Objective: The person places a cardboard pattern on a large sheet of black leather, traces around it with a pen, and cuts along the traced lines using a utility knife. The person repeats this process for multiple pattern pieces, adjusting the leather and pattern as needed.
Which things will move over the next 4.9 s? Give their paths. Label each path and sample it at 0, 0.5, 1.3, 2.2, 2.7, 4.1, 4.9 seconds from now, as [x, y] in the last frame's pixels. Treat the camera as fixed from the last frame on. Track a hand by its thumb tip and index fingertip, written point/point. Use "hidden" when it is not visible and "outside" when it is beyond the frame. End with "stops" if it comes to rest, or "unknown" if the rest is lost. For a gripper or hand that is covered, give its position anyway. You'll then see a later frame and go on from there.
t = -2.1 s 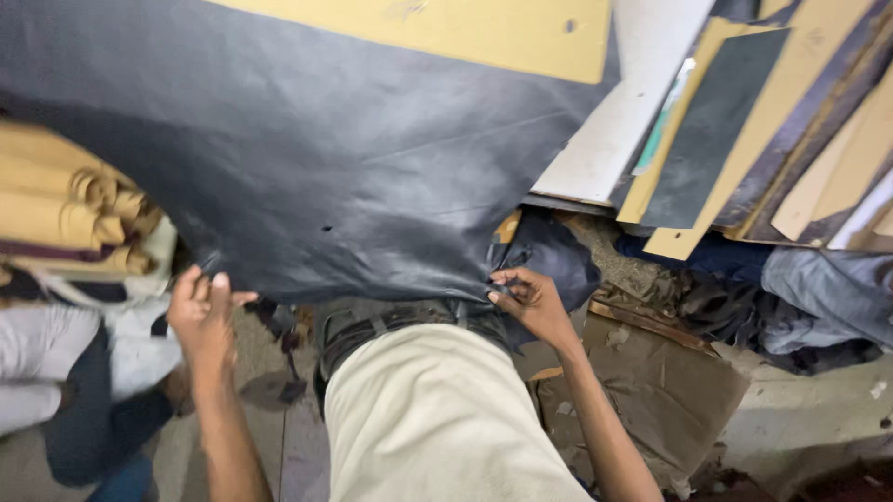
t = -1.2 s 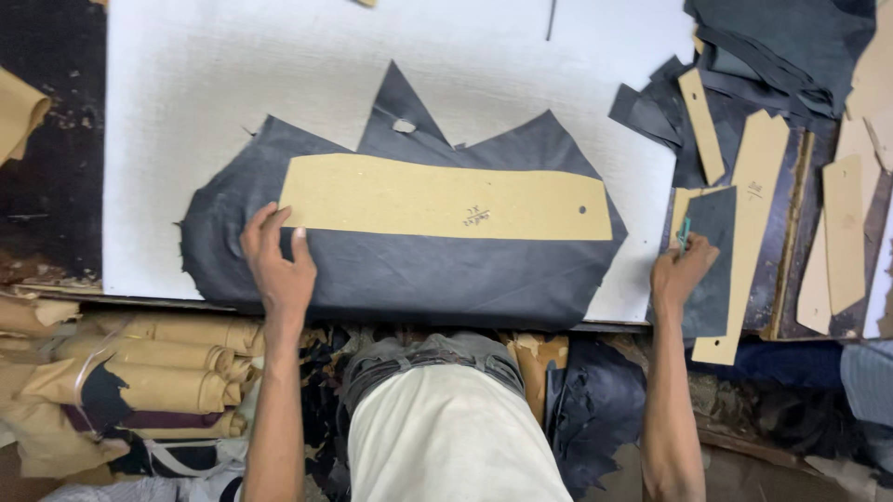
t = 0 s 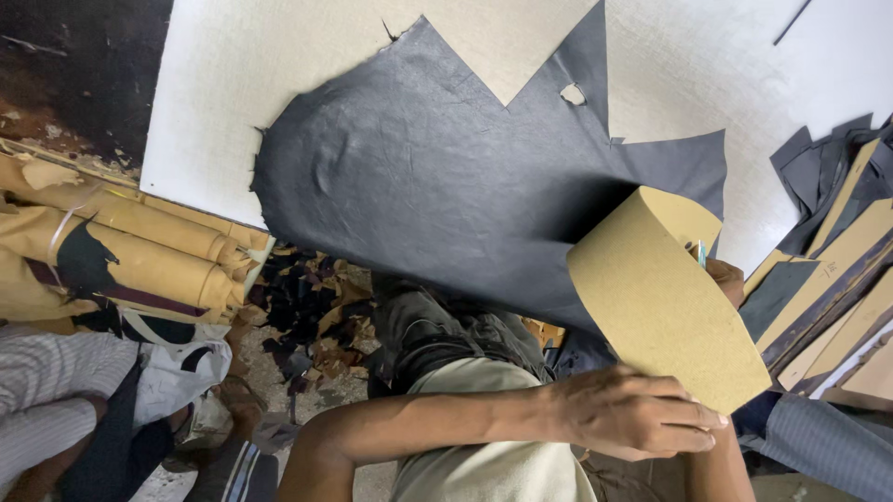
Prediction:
long tan cardboard pattern: [642, 279] [576, 197] [548, 208] [464, 192] [464, 199] [494, 224] [494, 224]
teal utility knife: [702, 255] [697, 273] hidden [682, 330] [680, 325] [325, 115] [338, 130]
left hand: [689, 438]/[709, 442] [538, 296]/[546, 282] [479, 250]/[428, 209] [442, 233]/[373, 161] [450, 242]/[385, 168] [454, 245]/[391, 185] [459, 248]/[389, 181]
right hand: [653, 289]/[677, 288] [666, 276]/[692, 274] unknown

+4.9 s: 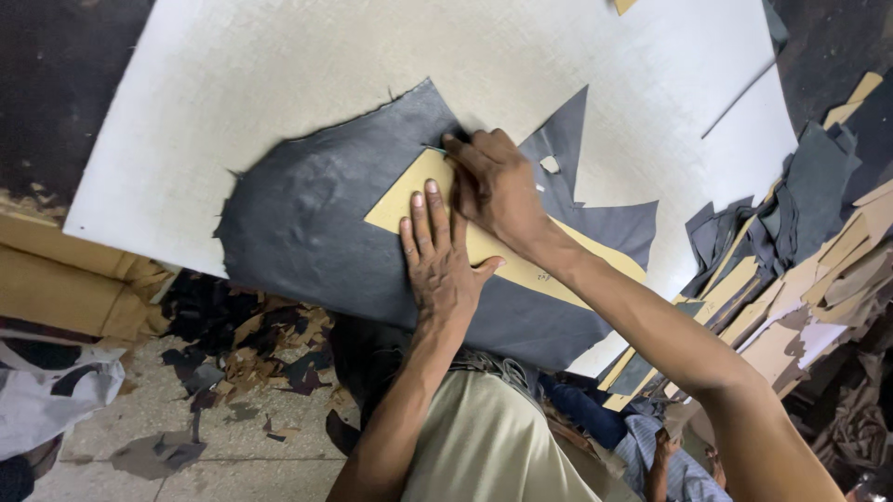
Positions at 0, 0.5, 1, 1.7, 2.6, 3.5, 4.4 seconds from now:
teal utility knife: [444, 151] [634, 236] [723, 318] hidden [669, 390] [539, 286] [695, 337]
left hand: [502, 260]/[451, 194] [546, 270]/[501, 175] [580, 284]/[567, 197] [657, 343]/[697, 314] [594, 284]/[594, 237] [557, 200]/[583, 176] [581, 256]/[623, 203]
right hand: [458, 173]/[444, 139] [609, 266]/[628, 230] [714, 329]/[724, 316] [688, 352]/[697, 339] [664, 389]/[660, 374] [471, 275]/[469, 226] [696, 348]/[701, 332]

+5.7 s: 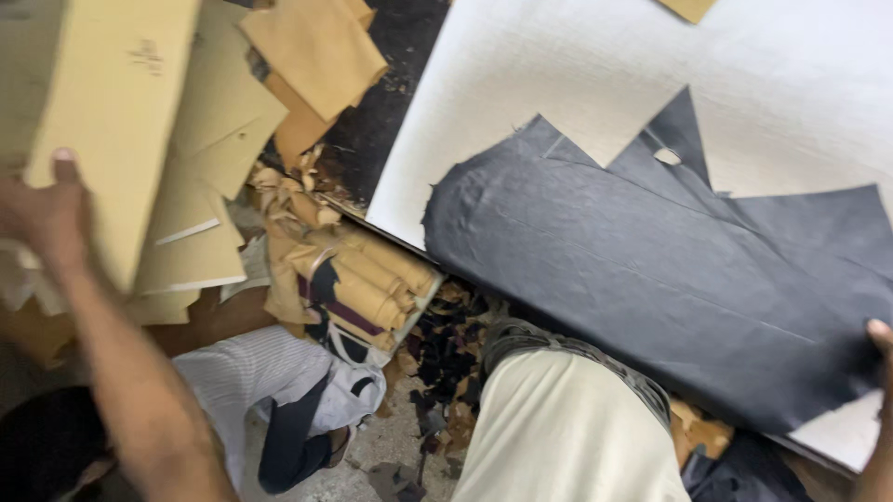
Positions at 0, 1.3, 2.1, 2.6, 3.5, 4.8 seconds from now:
teal utility knife: hidden [727, 250] outside outside [850, 262] outside
long black leather panel: [698, 258] [608, 209] outside outside outside hidden
narrow black leather strip: hidden hidden [854, 221] [845, 237] [745, 238] [745, 238]
pointed leather scrap with hole: hidden [598, 124] [598, 124] [634, 153] [682, 135] [703, 143]
left hand: [90, 161]/[64, 171] [493, 175]/[507, 155] [804, 191]/[805, 165] [805, 198]/[783, 200] [721, 242]/[736, 204] [701, 157]/[687, 134]

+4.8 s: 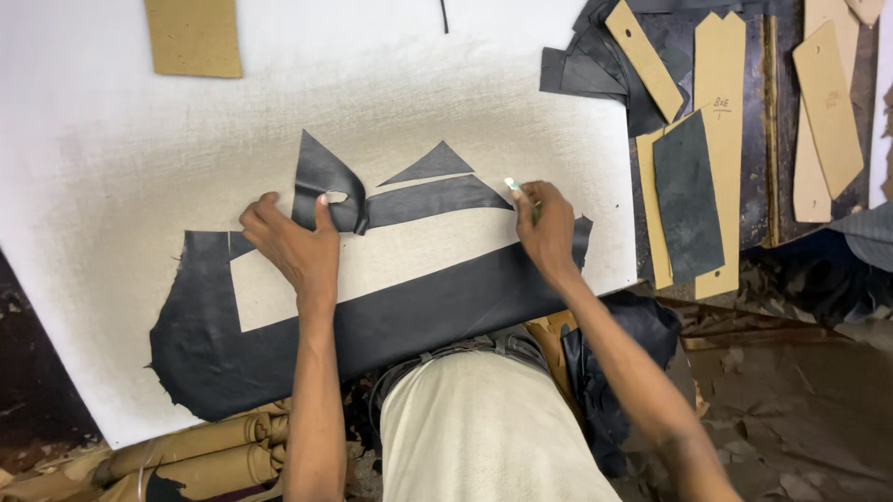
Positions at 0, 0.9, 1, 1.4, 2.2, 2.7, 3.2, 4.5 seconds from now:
teal utility knife: [518, 194] [359, 225] [354, 222] [453, 233] [573, 218] [552, 198] [655, 85] [649, 202]
narrow black leather strip: [433, 199] [433, 199] [433, 199] [433, 199] [433, 199] [433, 199] [587, 74] hidden
pointed leather scrap with hole: [325, 184] [254, 216] [245, 206] [259, 224] [325, 230] [340, 217] [305, 221] hidden
left hand: [325, 206]/[298, 200] [337, 205]/[315, 199] [336, 205]/[313, 199] [373, 216]/[372, 205] [428, 225]/[423, 207] [438, 210]/[439, 204] [336, 200]/[288, 191] [398, 425]/[404, 414]
right hand: [511, 192]/[521, 188] [342, 224]/[347, 207] [340, 233]/[345, 220] [441, 234]/[445, 219] [543, 231]/[520, 213] [568, 206]/[548, 187] [636, 48]/[636, 61] [435, 201]/[448, 199]

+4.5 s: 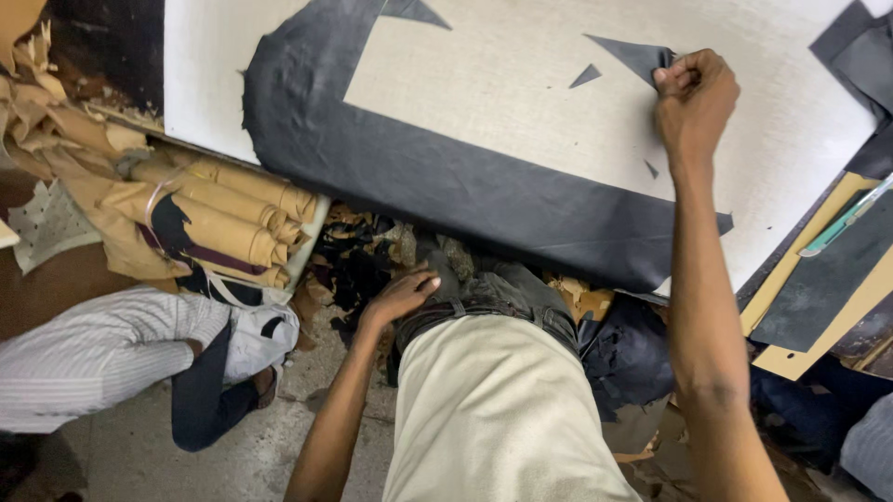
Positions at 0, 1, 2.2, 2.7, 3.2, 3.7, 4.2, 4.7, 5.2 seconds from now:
left hand: [437, 278]/[439, 275] [421, 291]/[419, 286] [451, 369]/[445, 354] [458, 381]/[456, 378] [450, 369]/[445, 365] [452, 356]/[449, 355] [454, 355]/[451, 353] stops
right hand: [659, 76]/[676, 81] [545, 324]/[541, 319] [431, 301]/[424, 287] [416, 342]/[427, 342] [429, 327]/[427, 332] [433, 330]/[427, 329] [437, 323]/[432, 323] [440, 318]/[431, 318] [462, 320]/[446, 317]

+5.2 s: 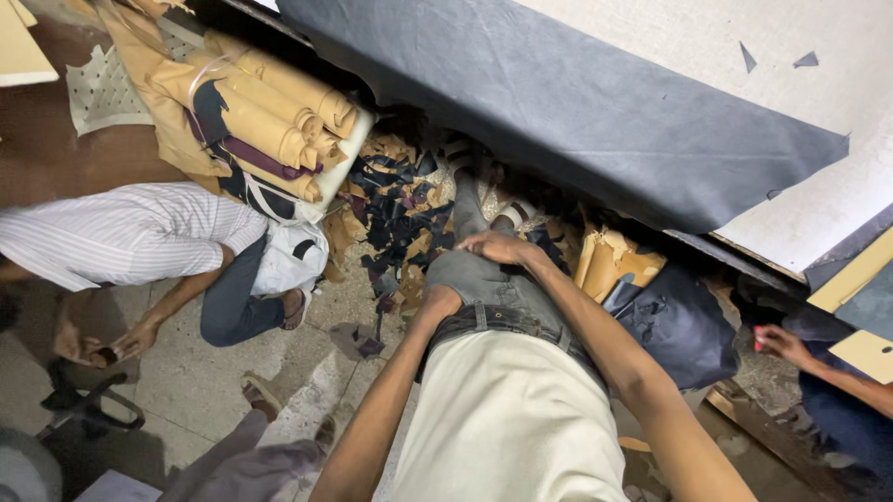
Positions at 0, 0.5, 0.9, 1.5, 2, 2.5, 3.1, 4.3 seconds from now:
small green packet: hidden hidden hidden hidden [420, 277] [440, 282] [448, 271] [691, 290]
left hand: [466, 290]/[464, 286] [473, 286]/[477, 277] [470, 292]/[469, 295] [448, 295]/[449, 293] [410, 295]/[421, 274] [433, 293]/[436, 289] [442, 275]/[452, 262] [693, 293]/[684, 282]
right hand: [476, 249]/[459, 246] [475, 257]/[460, 254] [477, 252]/[460, 252] [485, 250]/[458, 243] [451, 263]/[436, 252] [452, 281]/[450, 269] [494, 254]/[478, 255] [693, 290]/[689, 287]

